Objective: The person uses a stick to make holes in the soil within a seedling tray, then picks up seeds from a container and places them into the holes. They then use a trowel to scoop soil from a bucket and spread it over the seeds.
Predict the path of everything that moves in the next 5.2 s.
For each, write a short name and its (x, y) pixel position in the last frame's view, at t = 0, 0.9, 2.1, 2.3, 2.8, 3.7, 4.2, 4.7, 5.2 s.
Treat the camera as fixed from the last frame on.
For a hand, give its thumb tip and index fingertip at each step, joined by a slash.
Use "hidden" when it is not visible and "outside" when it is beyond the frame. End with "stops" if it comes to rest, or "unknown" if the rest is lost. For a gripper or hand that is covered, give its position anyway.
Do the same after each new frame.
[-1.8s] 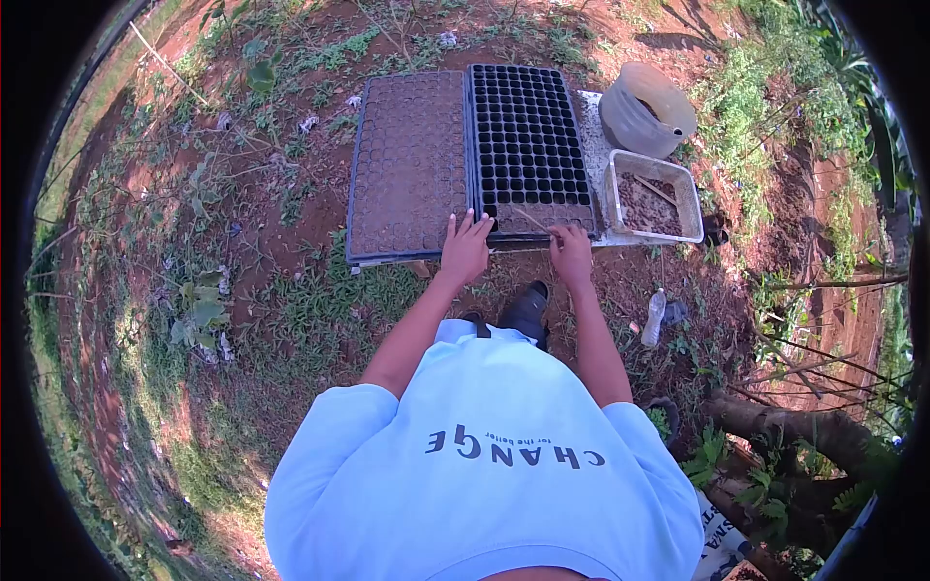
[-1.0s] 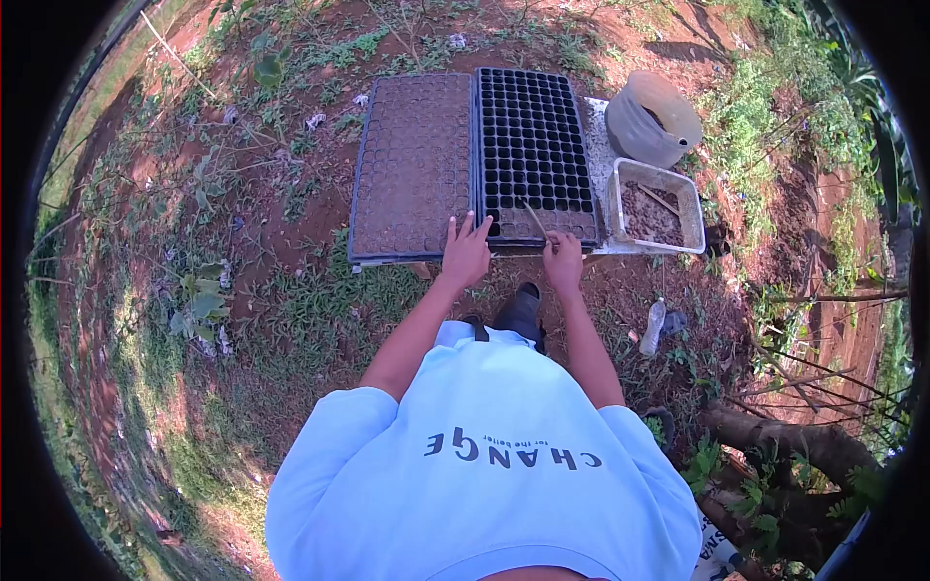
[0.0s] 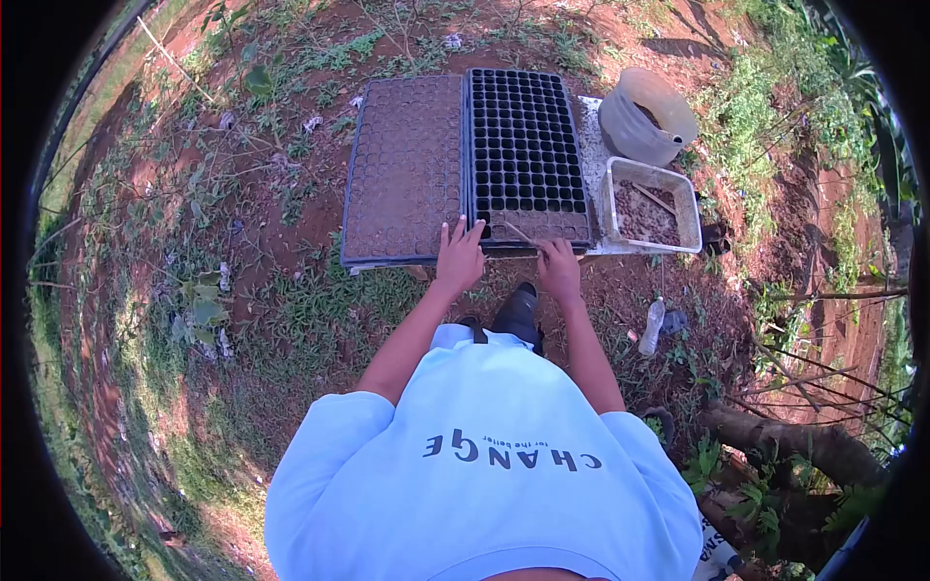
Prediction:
thin wooden stick: (523, 235) (536, 226) (518, 222) (519, 222) (522, 224) (515, 223) (505, 222) (515, 226) (514, 227)
left hand: (477, 248)/(480, 220) (477, 250)/(482, 222) (481, 244)/(479, 215) (479, 242)/(476, 213) (481, 243)/(480, 213) (491, 236)/(483, 208) stops
right hand: (545, 251)/(544, 240) (540, 251)/(540, 239) (535, 237)/(536, 222) (528, 231)/(528, 215) (516, 218)/(513, 212) (514, 226)/(511, 216) (503, 224)/(502, 217) (508, 228)/(505, 219) (509, 231)/(507, 219)

